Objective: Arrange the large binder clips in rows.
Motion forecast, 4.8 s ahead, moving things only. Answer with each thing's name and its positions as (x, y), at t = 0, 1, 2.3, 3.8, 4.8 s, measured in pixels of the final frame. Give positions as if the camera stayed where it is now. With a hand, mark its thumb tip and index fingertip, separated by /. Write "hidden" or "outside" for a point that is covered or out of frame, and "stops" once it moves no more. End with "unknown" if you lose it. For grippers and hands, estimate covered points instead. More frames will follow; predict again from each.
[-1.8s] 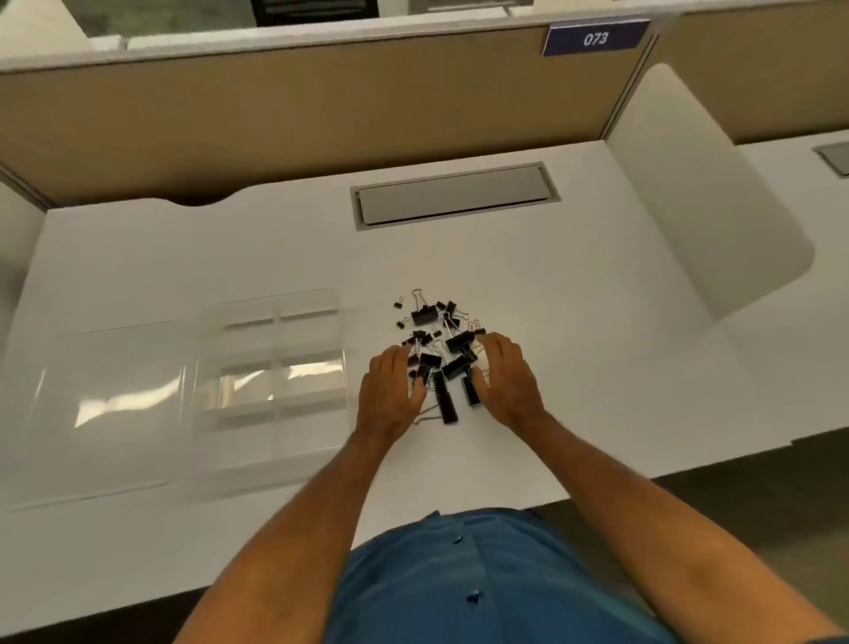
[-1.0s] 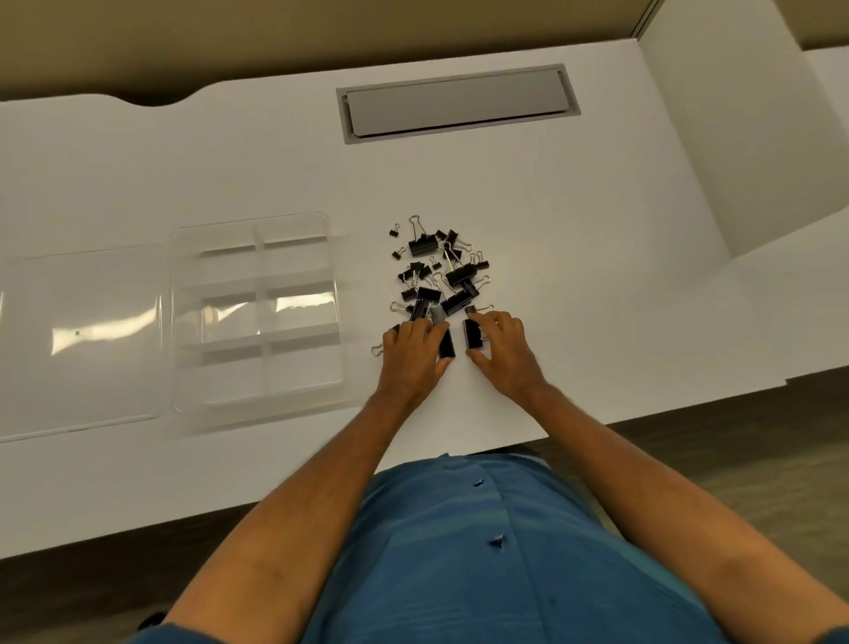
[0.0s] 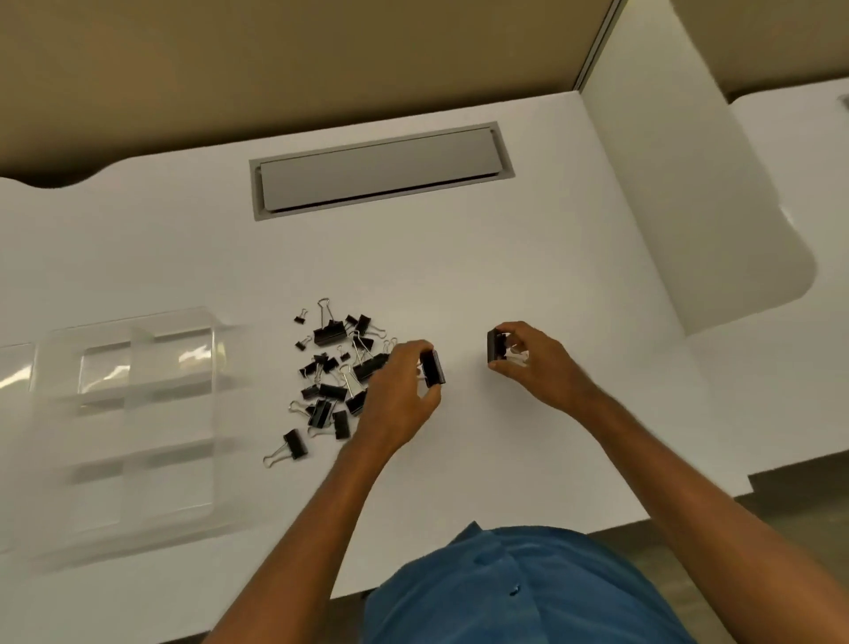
large black binder clip: (431, 367) (452, 290) stops
large black binder clip: (497, 345) (497, 292) (481, 281) stops
large black binder clip: (329, 333) (329, 333) (329, 333) (329, 333) (315, 356)
left hand: (439, 388)/(432, 353) (440, 310)/(443, 274) (446, 297)/(438, 279) (307, 346)/(312, 337) (318, 367)/(310, 348)
right hand: (493, 366)/(497, 334) (522, 312)/(511, 276) (492, 290)/(491, 272) (377, 378)/(361, 361) (383, 404)/(366, 386)

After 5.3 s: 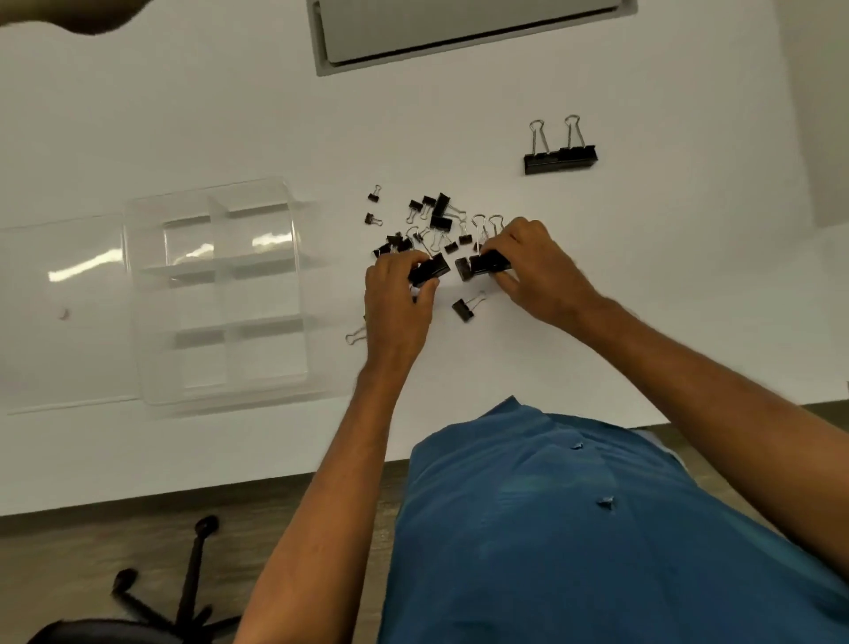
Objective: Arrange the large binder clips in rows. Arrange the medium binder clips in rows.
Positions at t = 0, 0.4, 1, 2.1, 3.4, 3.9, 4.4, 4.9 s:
large black binder clip: (428, 270) (559, 197) (620, 148) (611, 152) stops
large black binder clip: (487, 263) (632, 196) (655, 149) (643, 146) (639, 151) (647, 148) stops
large black binder clip: hidden (648, 199) (668, 153) (673, 140) (671, 147) (684, 143) stops
left hand: (438, 279)/(429, 256) (565, 207)/(563, 181) (614, 156)/(615, 139) (607, 161)/(606, 144) (607, 162)/(606, 144) (609, 171)/(604, 140) (526, 254)/(522, 232) (413, 311)/(408, 291)
right hand: (503, 268)/(495, 252) (643, 205)/(642, 182) (666, 156)/(661, 140) (663, 151)/(663, 126) (664, 157)/(662, 136) (666, 171)/(680, 133) (593, 241)/(599, 209) (479, 293)/(474, 261)

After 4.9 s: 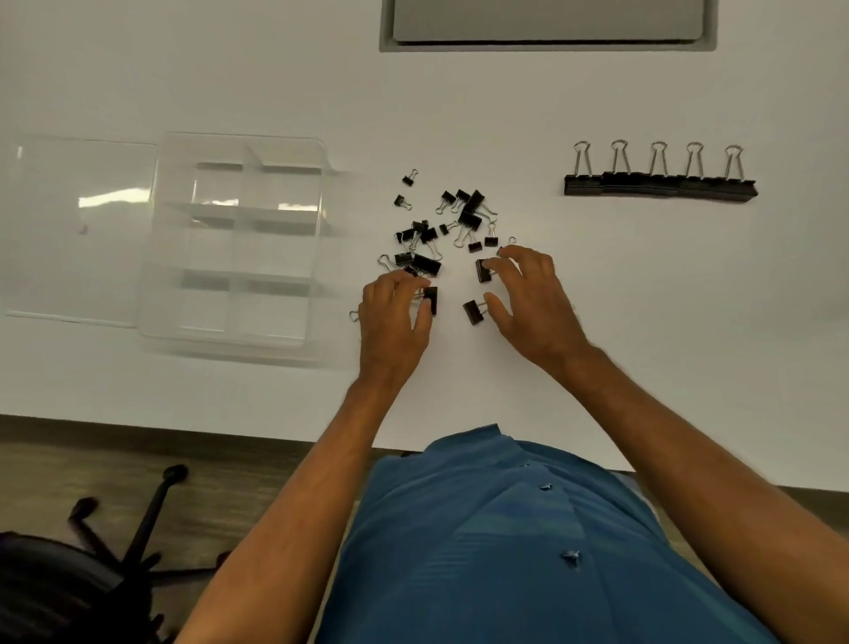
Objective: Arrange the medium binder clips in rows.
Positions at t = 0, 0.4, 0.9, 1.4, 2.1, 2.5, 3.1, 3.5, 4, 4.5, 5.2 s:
medium black binder clip: (384, 305) (381, 306) (384, 306) (428, 290) (597, 245) (587, 239) stops
medium black binder clip: (409, 284) (409, 284) (406, 284) (484, 278) (648, 253) (622, 243) stops
left hand: (422, 302)/(421, 281) (398, 311)/(371, 284) (385, 318)/(385, 298) (422, 298)/(429, 270) (580, 254)/(603, 232) (579, 253)/(584, 226) (587, 252)/(592, 233) (587, 260)/(589, 225) (498, 280)/(503, 262) (441, 310)/(432, 290) (433, 315)/(437, 303)
right hand: (492, 297)/(494, 265) (425, 296)/(412, 262) (428, 293)/(407, 280) (486, 289)/(478, 269) (647, 261)/(642, 248) (620, 254)/(615, 234) (614, 255)/(610, 233) (616, 259)/(638, 211) (570, 297)/(584, 256) (463, 283)/(437, 258) (470, 277)/(432, 263)

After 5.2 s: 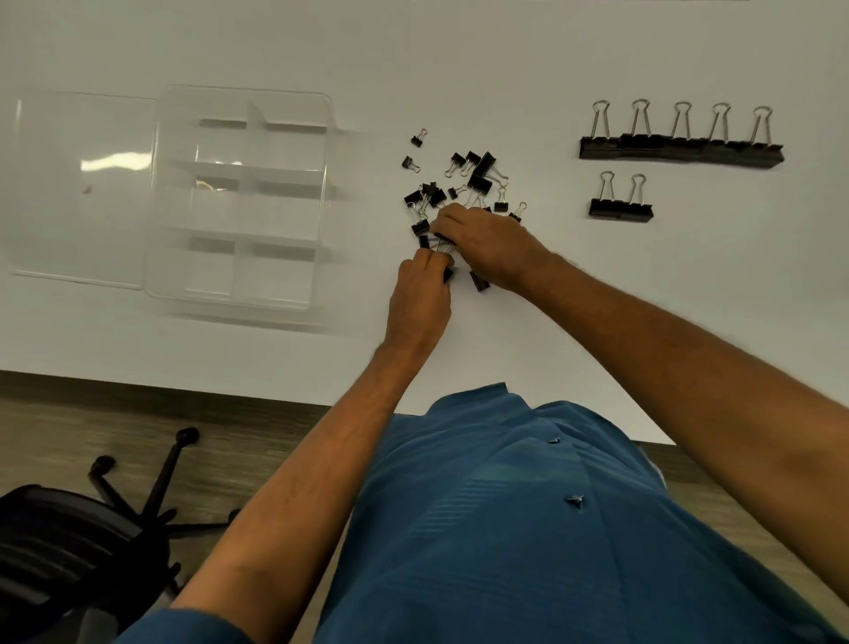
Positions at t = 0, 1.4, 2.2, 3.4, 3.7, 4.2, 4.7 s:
medium black binder clip: (447, 274) (681, 215) (667, 216) stops
medium black binder clip: (444, 236) (722, 219) (698, 219) stops
small black binder clip: (479, 280) (479, 280) (479, 280) (479, 280) (477, 283) (474, 287) (460, 286)
small black binder clip: (496, 239) (496, 239) (496, 239) (496, 239) (496, 239) (499, 242) (504, 255)
left hand: (440, 282)/(444, 270) (673, 224)/(704, 178) (617, 224)/(612, 196) (585, 241)/(582, 212) (506, 283)/(507, 260) (469, 297)/(472, 275) (464, 291)/(458, 284)
right hand: (479, 244)/(440, 228) (713, 213)/(737, 211) (690, 228)/(692, 208) (677, 248)/(714, 206) (607, 269)/(620, 230) (502, 262)/(502, 225) (507, 263)/(498, 246)

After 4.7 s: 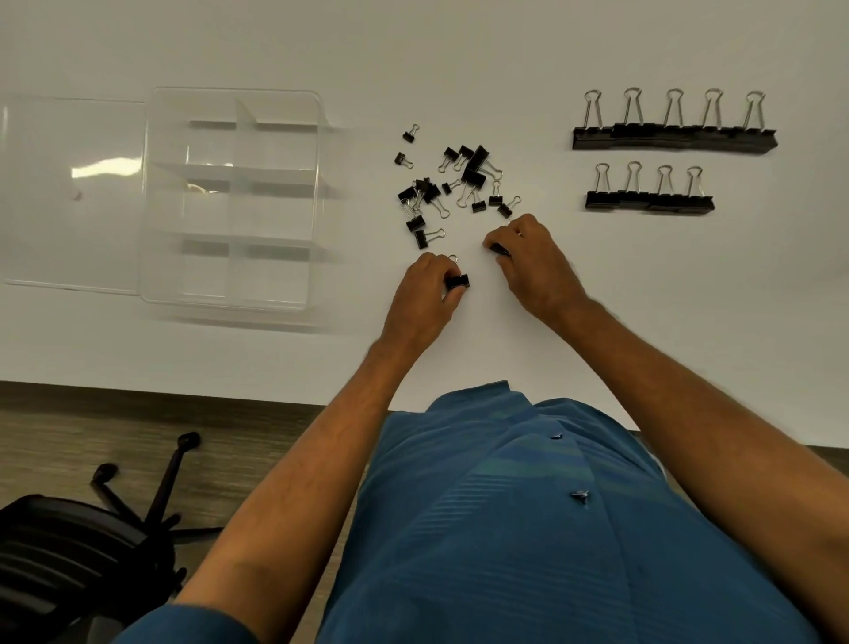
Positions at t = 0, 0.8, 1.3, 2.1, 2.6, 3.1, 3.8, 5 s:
small black binder clip: (456, 281) (560, 267) (598, 248) (601, 246) stops
small black binder clip: (500, 248) (620, 270) (619, 254) (620, 250) hidden hidden hidden hidden
small black binder clip: (474, 178) (474, 178) (474, 178) (474, 178) (474, 178) (474, 178) (470, 174) (667, 253)
small black binder clip: (476, 158) (476, 158) (476, 158) (476, 158) (476, 158) (476, 158) (501, 162) (701, 261)
left hand: (461, 286)/(455, 279) (560, 273)/(563, 259) (597, 255)/(596, 241) (601, 254)/(598, 237) (534, 221)/(535, 205) (484, 185)/(457, 165) (475, 188)/(465, 162) (668, 234)/(663, 235)
right hand: (503, 256)/(493, 239) (629, 276)/(620, 256) (621, 260)/(622, 238) (631, 259)/(617, 239) (597, 238)/(594, 212) (484, 163)/(492, 135) (492, 168)/(496, 163) (707, 261)/(706, 237)

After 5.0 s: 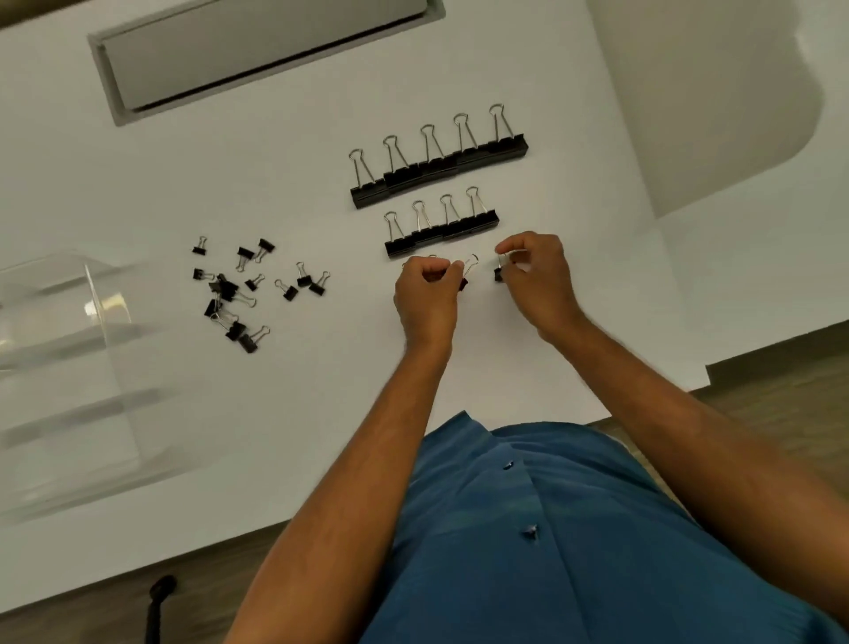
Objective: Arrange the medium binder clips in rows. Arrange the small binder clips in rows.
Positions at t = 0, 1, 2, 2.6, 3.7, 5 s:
small black binder clip: (412, 290) (412, 290) (422, 290) (434, 297) stops
small black binder clip: (460, 283) (480, 278) (466, 277) (474, 286) stops
left hand: (456, 264)/(451, 268) (477, 283)/(470, 270) (432, 298)/(422, 279) (445, 303)/(437, 287) (285, 354)/(279, 335) (210, 313)/(204, 308)
right hand: (510, 270)/(499, 250) (510, 280)/(507, 261) (485, 281)/(477, 264) (491, 291)/(486, 276) (350, 328)/(339, 301) (243, 286)/(238, 283)

